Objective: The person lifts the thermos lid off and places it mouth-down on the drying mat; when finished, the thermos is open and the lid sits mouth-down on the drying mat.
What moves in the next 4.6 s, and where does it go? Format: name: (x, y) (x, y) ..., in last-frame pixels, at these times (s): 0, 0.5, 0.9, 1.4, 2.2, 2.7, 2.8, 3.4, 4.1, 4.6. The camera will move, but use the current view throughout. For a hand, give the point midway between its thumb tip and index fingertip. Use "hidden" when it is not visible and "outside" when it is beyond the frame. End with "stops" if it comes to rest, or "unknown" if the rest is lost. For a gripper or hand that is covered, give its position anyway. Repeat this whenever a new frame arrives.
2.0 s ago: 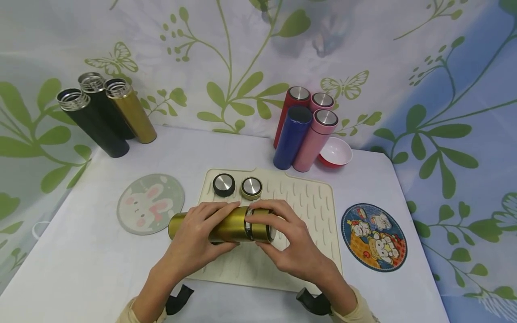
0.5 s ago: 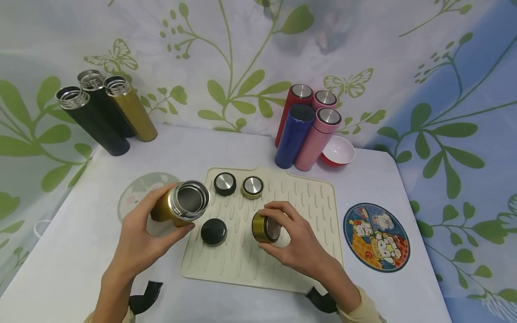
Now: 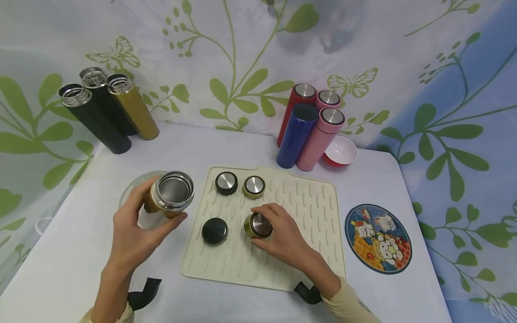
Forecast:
gold thermos body: (167, 195) (162, 191) (165, 190) (155, 169) (137, 137) (129, 125) stops
left hand: (176, 198) (170, 197) (173, 194) (161, 171) (135, 131) (127, 117) (122, 116) (117, 117) (123, 128) (192, 143)
right hand: (255, 228) (248, 224) (247, 223) (276, 228) (324, 250) stops

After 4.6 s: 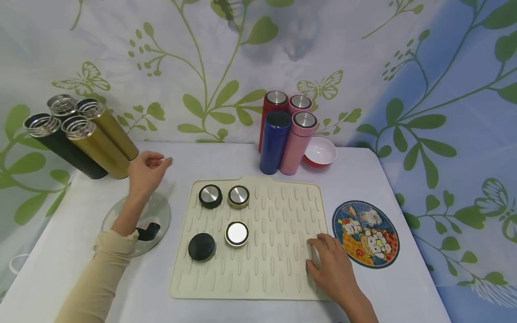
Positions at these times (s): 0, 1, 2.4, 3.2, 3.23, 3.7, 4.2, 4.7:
blue thermos body: (273, 148) (273, 148) (253, 147) (218, 171) (217, 172) (208, 189) (210, 218) (206, 242)
blue thermos lid: (278, 121) (278, 121) (235, 128) (218, 134) (218, 135) (224, 169) (238, 205) (257, 239)
left hand: (170, 159) (268, 140) (252, 143) (224, 157) (223, 158) (218, 186) (225, 217) (240, 243)
right hand: (311, 253) (311, 253) (312, 253) (312, 253) (312, 252) (312, 252) (310, 251) (268, 246)

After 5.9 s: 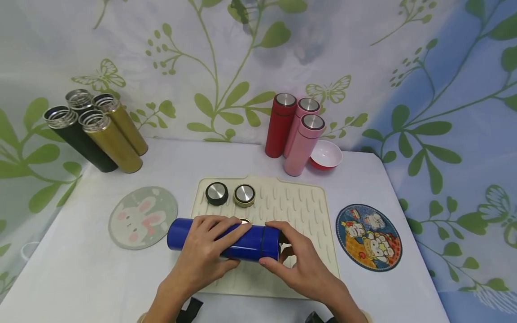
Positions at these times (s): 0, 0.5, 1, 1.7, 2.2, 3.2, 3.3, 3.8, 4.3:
blue thermos lid: (271, 243) (265, 250) (266, 243) (265, 238) (266, 233) stops
left hand: (249, 246) (247, 248) (248, 245) (247, 242) (248, 238) stops
right hand: (264, 243) (260, 252) (262, 246) (259, 240) (262, 231) (263, 226) (263, 225) (260, 240) (261, 228)

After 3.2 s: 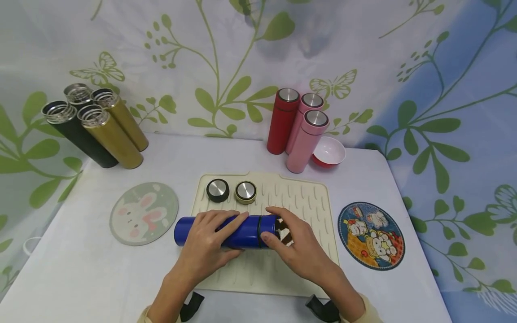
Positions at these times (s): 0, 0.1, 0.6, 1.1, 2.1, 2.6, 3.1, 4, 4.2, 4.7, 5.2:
blue thermos body: (217, 231) (216, 230) (216, 234) (216, 234) (194, 212) (184, 207) (182, 207) (181, 205) (177, 201) (160, 172) (145, 142)
blue thermos lid: (269, 231) (269, 230) (266, 234) (267, 233) (273, 222) (273, 208) (273, 195) stops
left hand: (249, 235) (249, 234) (248, 235) (249, 237) (207, 214) (191, 213) (190, 213) (188, 210) (183, 206) (159, 169) (146, 137)
right hand: (264, 225) (265, 225) (261, 239) (263, 227) (269, 224) (269, 209) (275, 193) (282, 198) (293, 208) (309, 237) (311, 248)

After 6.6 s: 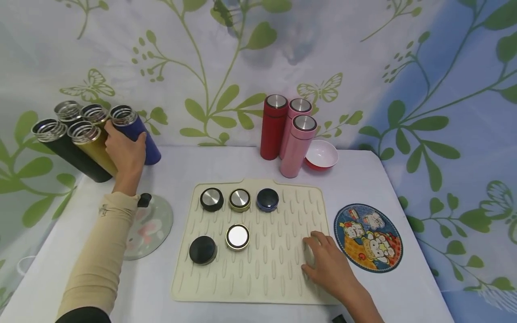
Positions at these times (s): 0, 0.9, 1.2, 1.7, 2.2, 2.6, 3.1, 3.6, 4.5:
red thermos body: (272, 133) (272, 133) (272, 133) (272, 133) (272, 133) (272, 133) (272, 133) (262, 139) (242, 150)
red thermos lid: (275, 105) (275, 105) (275, 105) (275, 105) (275, 105) (275, 105) (275, 105) (261, 115) (260, 121)
left hand: (128, 123) (127, 133) (170, 140) (235, 147) (260, 131) (272, 126) (275, 126) (266, 131) (250, 143)

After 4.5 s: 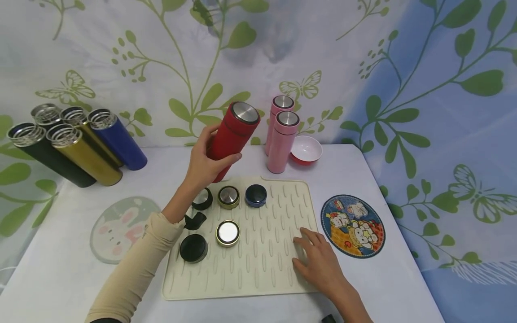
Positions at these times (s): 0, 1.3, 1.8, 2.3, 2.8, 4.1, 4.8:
red thermos body: (227, 147) (206, 208) (206, 224) (201, 236) (196, 241) stops
red thermos lid: (243, 118) (254, 203) (259, 223) (253, 231) (245, 235) (250, 230) (247, 231)
left hand: (235, 140) (230, 208) (233, 225) (228, 235) (224, 240) stops
right hand: (297, 251) (277, 219) (259, 215) (249, 225) (239, 238) (244, 224) (244, 224)

